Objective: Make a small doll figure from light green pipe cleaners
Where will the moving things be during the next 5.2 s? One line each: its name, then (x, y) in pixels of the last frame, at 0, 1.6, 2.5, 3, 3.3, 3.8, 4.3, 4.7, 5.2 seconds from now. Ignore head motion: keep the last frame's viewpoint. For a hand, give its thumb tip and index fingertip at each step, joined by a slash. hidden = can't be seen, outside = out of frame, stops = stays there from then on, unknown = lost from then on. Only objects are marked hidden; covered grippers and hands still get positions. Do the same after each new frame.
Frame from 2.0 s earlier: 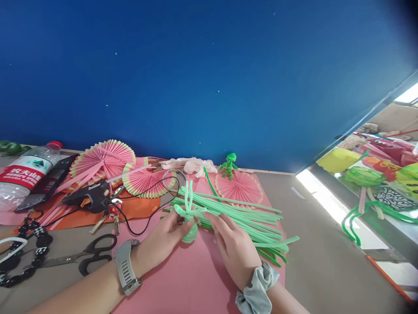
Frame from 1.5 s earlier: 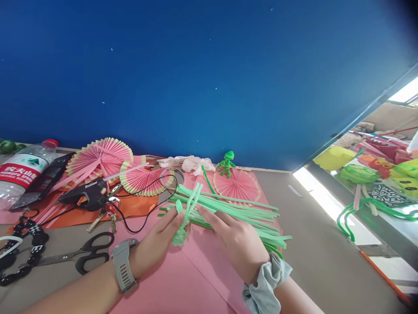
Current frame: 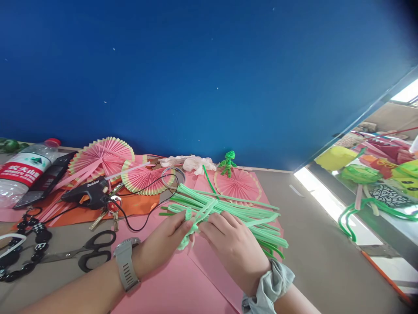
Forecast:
light green pipe cleaner doll: (189, 227) (186, 226) (189, 230) (189, 232) (195, 234) stops
single light green pipe cleaner: (265, 240) (245, 225) (248, 221) (247, 222) (249, 221) (254, 218) (248, 216) stops
left hand: (193, 219)/(192, 233) (189, 217)/(196, 209) (191, 216)/(203, 219) (192, 221)/(199, 221) (195, 222)/(206, 222) (192, 221)/(204, 233) (194, 224)/(197, 240) (197, 225)/(209, 234) (196, 225)/(207, 239)
right hand: (207, 230)/(204, 235) (209, 231)/(202, 232) (205, 230)/(203, 231) (205, 229)/(200, 232) (208, 229)/(204, 231) (215, 226)/(203, 227) (208, 227)/(201, 229) (213, 224)/(209, 232) (210, 227)/(207, 226)

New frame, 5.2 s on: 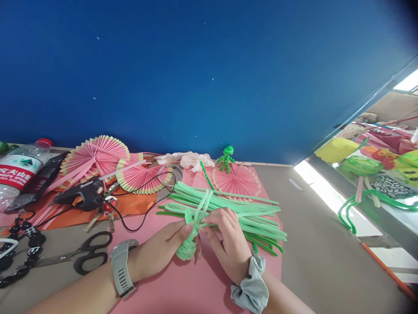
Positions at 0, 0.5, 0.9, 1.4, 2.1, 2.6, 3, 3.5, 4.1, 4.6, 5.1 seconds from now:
light green pipe cleaner doll: (190, 235) (190, 238) (190, 238) (186, 236) (181, 217) (185, 228) (184, 227) (183, 239) (189, 232) (179, 219) (182, 232)
single light green pipe cleaner: (243, 214) (242, 214) (241, 214) (240, 217) (238, 230) (240, 227) (239, 227) (240, 225) (247, 227) (240, 236) (247, 232)
left hand: (193, 224)/(205, 237) (194, 224)/(197, 253) (194, 226)/(197, 255) (195, 230)/(195, 254) (187, 222)/(190, 227) (188, 225)/(196, 236) (188, 223)/(194, 233) (187, 217)/(196, 260) (195, 226)/(197, 245) (184, 223)/(184, 228) (186, 218)/(195, 240)
right hand: (208, 225)/(205, 224) (209, 221)/(209, 230) (207, 222)/(209, 231) (205, 226)/(203, 225) (197, 234)/(189, 233) (204, 227)/(196, 231) (202, 229)/(195, 231) (202, 227)/(198, 231) (202, 228)/(198, 231) (196, 241)/(190, 240) (204, 220)/(204, 227)

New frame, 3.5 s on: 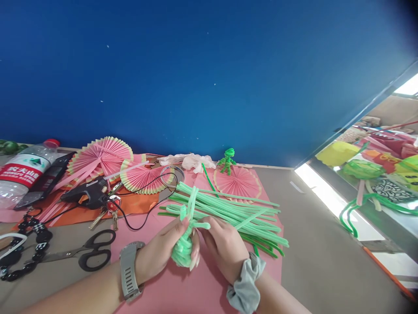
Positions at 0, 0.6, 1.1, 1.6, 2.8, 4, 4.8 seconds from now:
light green pipe cleaner doll: (185, 237) (190, 231) (180, 219) (184, 231) (185, 221) (182, 232) (181, 234)
single light green pipe cleaner: (240, 225) (247, 227) (241, 236) (247, 232) (251, 237) (200, 227) (203, 226)
left hand: (189, 216)/(197, 258) (196, 225)/(198, 244) (186, 222)/(186, 227) (188, 217)/(197, 239) (193, 223)/(191, 234) (193, 218)/(188, 242) (194, 219)/(183, 243)
right hand: (204, 226)/(199, 230) (203, 227)/(199, 231) (197, 240)/(191, 239) (206, 220)/(205, 226) (204, 231)/(199, 233) (207, 233)/(200, 238) (210, 229)/(204, 233)

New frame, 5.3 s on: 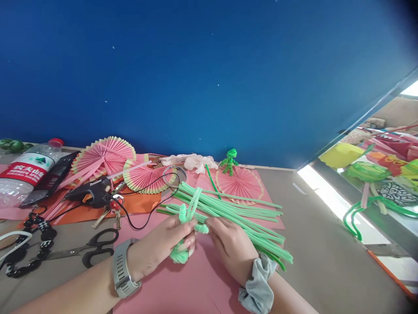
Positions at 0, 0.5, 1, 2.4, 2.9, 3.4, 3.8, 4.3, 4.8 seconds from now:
light green pipe cleaner doll: (184, 234) (187, 221) (185, 220) (193, 224) (189, 232) (197, 228) (198, 247) (200, 246) (197, 225)
left hand: (198, 219)/(190, 239) (195, 222)/(190, 234) (192, 219)/(189, 230) (194, 230)/(200, 225) (194, 228)/(201, 239) (197, 233)/(198, 239) (206, 239)/(216, 254) (207, 236)/(220, 250) (193, 229)/(196, 226)
right hand: (212, 228)/(207, 234) (206, 237)/(202, 241) (204, 243)/(198, 246) (206, 239)/(201, 245) (204, 235)/(202, 245) (208, 237)/(202, 244) (213, 219)/(213, 232) (212, 220)/(213, 235) (203, 228)/(207, 245)

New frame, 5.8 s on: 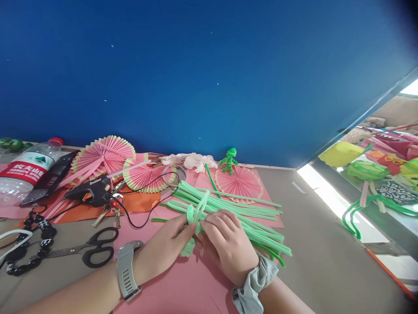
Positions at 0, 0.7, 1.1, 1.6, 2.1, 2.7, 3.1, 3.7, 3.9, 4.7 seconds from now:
light green pipe cleaner doll: (193, 224) (193, 225) (189, 229) (195, 220) (202, 232) (194, 221) (197, 226) (195, 225) (196, 226) (194, 228)
left hand: (198, 220)/(204, 228) (196, 221)/(204, 234) (199, 230)/(207, 231) (192, 227)/(198, 230) (185, 236)/(198, 232) (193, 224)/(196, 229) (194, 228)/(200, 233) (193, 229)/(195, 238) (192, 230)/(199, 227) (191, 223)/(198, 216)
right hand: (205, 232)/(198, 226) (207, 226)/(203, 223) (210, 235)/(195, 227) (205, 232)/(195, 225) (208, 234)/(200, 235) (204, 230)/(198, 230) (201, 229)/(193, 223) (202, 231)/(192, 229) (201, 236)/(195, 239) (199, 233)/(199, 236)

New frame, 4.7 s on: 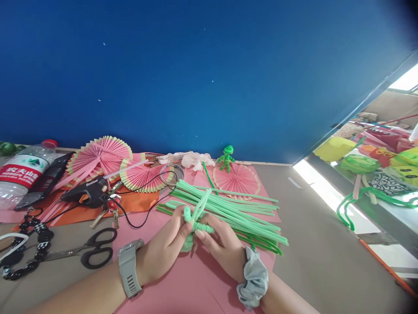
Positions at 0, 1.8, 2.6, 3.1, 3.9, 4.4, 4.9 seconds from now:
light green pipe cleaner doll: (192, 226) (191, 234) (189, 234) (193, 220) (175, 202) (177, 202) (180, 203)
right hand: (198, 230)/(198, 233) (198, 226)/(198, 225) (200, 220)/(199, 225) (211, 214)/(209, 219) (203, 225)/(201, 226) (205, 234)/(190, 223) (203, 235)/(190, 234)

